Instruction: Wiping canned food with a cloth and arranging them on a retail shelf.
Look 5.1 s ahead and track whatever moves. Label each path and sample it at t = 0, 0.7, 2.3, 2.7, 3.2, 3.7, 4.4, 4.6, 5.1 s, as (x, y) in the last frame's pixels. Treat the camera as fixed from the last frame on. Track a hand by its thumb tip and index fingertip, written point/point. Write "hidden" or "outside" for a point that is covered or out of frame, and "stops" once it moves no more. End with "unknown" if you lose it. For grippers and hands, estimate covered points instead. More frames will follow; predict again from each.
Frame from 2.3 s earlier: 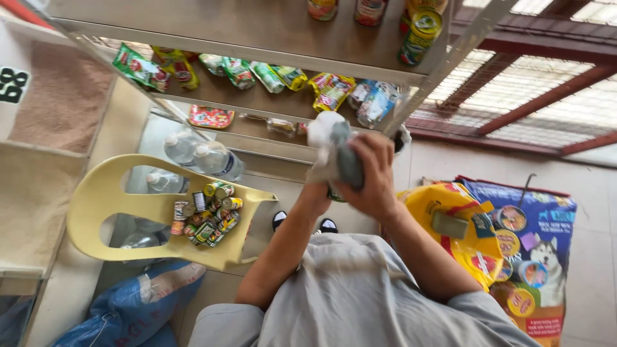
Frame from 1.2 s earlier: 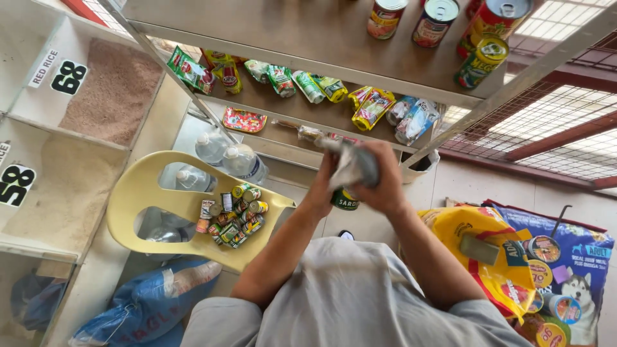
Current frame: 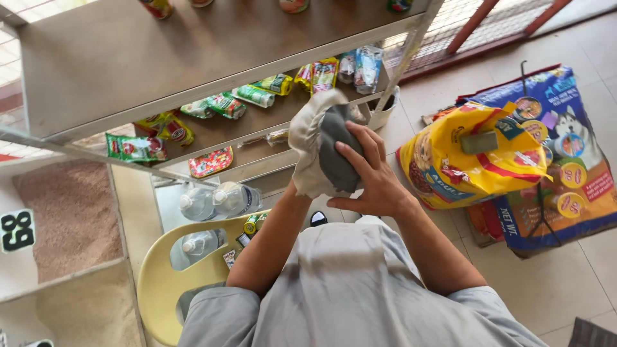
gray and white cloth: (325, 145) (390, 137) (514, 134) (507, 118) (467, 113) (408, 139) (337, 167) (354, 172) (389, 145)
dark green Gold Cup sardine can: (358, 168) (376, 169) hidden hidden (432, 128) (391, 140) (339, 155) (325, 159) (370, 145)
left hand: (341, 154)/(347, 138) (373, 117)/(381, 118) (471, 108)/(471, 88) (488, 116)/(473, 90) (459, 127)/(443, 104) (403, 140)/(394, 113) (351, 169)/(343, 142) (346, 177)/(339, 142) (366, 109)/(374, 120)
right hand: (321, 199)/(336, 143) (379, 160)/(407, 114) (541, 152)/(502, 120) (515, 131)/(495, 108) (476, 133)/(456, 106) (415, 154)/(402, 127) (342, 179)/(334, 156) (347, 179)/(346, 161) (363, 170)/(399, 120)

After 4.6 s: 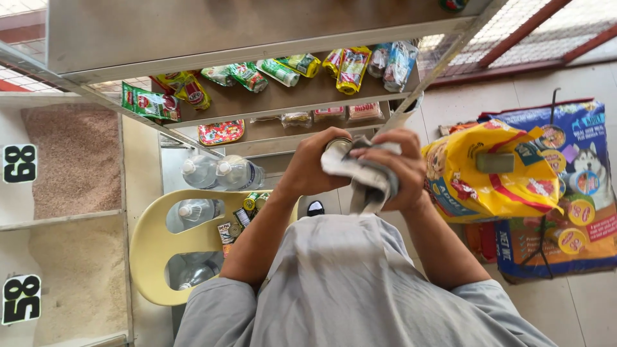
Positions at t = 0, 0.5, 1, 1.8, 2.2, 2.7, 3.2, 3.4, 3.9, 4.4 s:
gray and white cloth: (364, 173) (405, 153) (457, 137) (484, 113) (491, 212) (494, 216) (500, 213) (494, 214) (461, 208) (399, 179)
dark green Gold Cup sardine can: (336, 154) (388, 149) (435, 123) (427, 85) (460, 6) outside outside outside outside outside
left hand: (354, 176)/(354, 140) (389, 111)/(394, 125) (429, 92)/(431, 104) (395, 63)/(411, 65) (468, 2)/outside outside outside outside (381, 130)/(369, 115) (287, 276)/(283, 281)
right hand: (356, 180)/(358, 160) (373, 173)/(422, 130) (427, 150)/(466, 118) (473, 122)/(483, 115) (486, 210)/(492, 216) (491, 216)/(494, 225) (498, 212)/(500, 220) (492, 213)/(494, 221) (457, 209)/(463, 212) (392, 175)/(399, 173)

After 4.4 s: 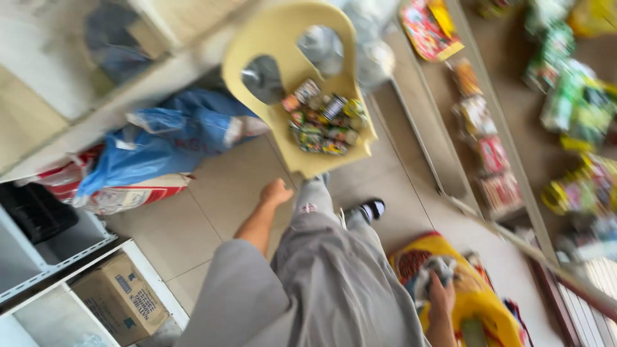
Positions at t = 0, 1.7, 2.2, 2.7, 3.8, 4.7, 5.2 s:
gray and white cloth: (431, 277) hidden hidden hidden outside outside (616, 306)
light green 555 sardine can: hidden (289, 105) (293, 109) (369, 168) outside (533, 278) hidden
left hand: (291, 190)/(284, 186) (296, 107)/(285, 109) (301, 110)/(293, 112) (372, 141)/(381, 164) outside (582, 288)/(584, 271) outside

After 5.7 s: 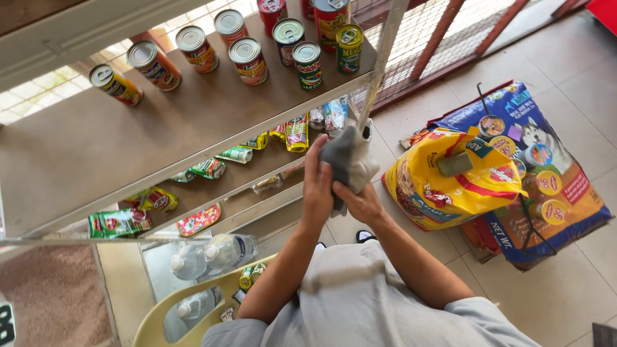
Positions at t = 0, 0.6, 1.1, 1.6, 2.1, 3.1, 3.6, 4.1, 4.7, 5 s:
gray and white cloth: (347, 162) (376, 147) (384, 123) (393, 111) (379, 127) (322, 156) (298, 160) (321, 182) (322, 198) (341, 173)
light green 555 sardine can: hidden (387, 125) (415, 142) hidden hidden (359, 144) (327, 173) (324, 154) (346, 159) (358, 171)
left hand: (325, 162)/(321, 137) (376, 155)/(358, 128) (382, 128)/(380, 112) (407, 111)/(391, 110) (402, 134)/(366, 118) (322, 159)/(305, 132) (301, 146)/(300, 137) (340, 170)/(333, 159) (342, 178)/(346, 163) (360, 165)/(351, 154)
right hand: (337, 184)/(330, 174) (398, 125)/(379, 118) (417, 128)/(407, 126) (426, 131)/(429, 104) (404, 142)/(404, 107) (362, 148)/(363, 125) (338, 162)/(322, 151) (335, 173)/(337, 144) (339, 192)/(357, 132) (352, 196)/(355, 136)

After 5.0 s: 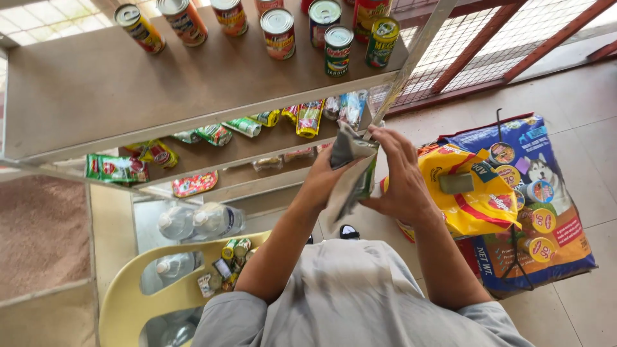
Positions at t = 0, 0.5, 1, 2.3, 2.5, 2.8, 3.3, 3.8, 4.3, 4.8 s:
gray and white cloth: (347, 172) (348, 179) (374, 172) (350, 188) (322, 182) (302, 189) (298, 191) (312, 198) (336, 182) (360, 182)
light green 555 sardine can: (364, 173) (376, 184) (397, 188) (355, 156) (345, 165) (330, 188) (328, 195) (340, 198) (360, 184) (378, 181)
left hand: (368, 167)/(361, 155) (370, 158)/(367, 155) (399, 163)/(382, 148) (373, 175)/(347, 153) (335, 161)/(327, 157) (317, 166)/(316, 159) (312, 177)/(313, 169) (335, 207)/(332, 176) (336, 166)/(337, 155) (372, 182)/(367, 155)
right hand: (354, 197)/(370, 138) (368, 207)/(373, 152) (389, 212)/(395, 149) (349, 202)/(372, 133) (332, 204)/(351, 137) (324, 206)/(318, 162) (314, 204)/(322, 164) (322, 207)/(330, 169) (342, 195)/(353, 155) (359, 192)/(367, 152)

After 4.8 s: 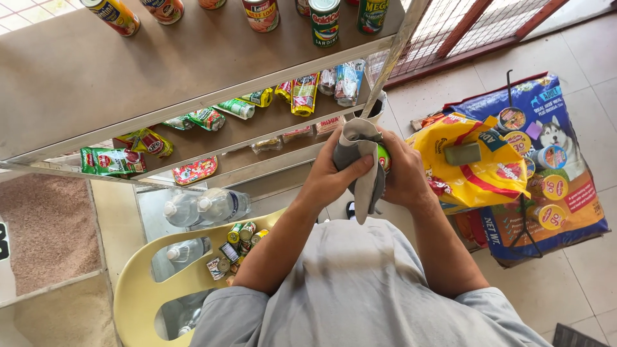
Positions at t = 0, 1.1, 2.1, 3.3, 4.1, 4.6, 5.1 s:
gray and white cloth: (361, 162) (424, 129) (414, 147) (333, 144) (293, 152) (284, 169) (279, 180)
light green 555 sardine can: (381, 159) (450, 130) (448, 126) (355, 137) (314, 142) (302, 154) (315, 143)
left hand: (373, 161)/(367, 133) (440, 117)/(428, 98) (408, 136)/(400, 115) (329, 124)/(326, 105) (301, 129)/(296, 119) (303, 135)/(302, 138) (306, 164)/(309, 152)
right hand: (361, 171)/(368, 130) (430, 145)/(439, 101) (437, 141)/(443, 99) (348, 149)/(349, 118) (304, 165)/(308, 119) (302, 184)/(306, 118) (305, 176)/(322, 130)

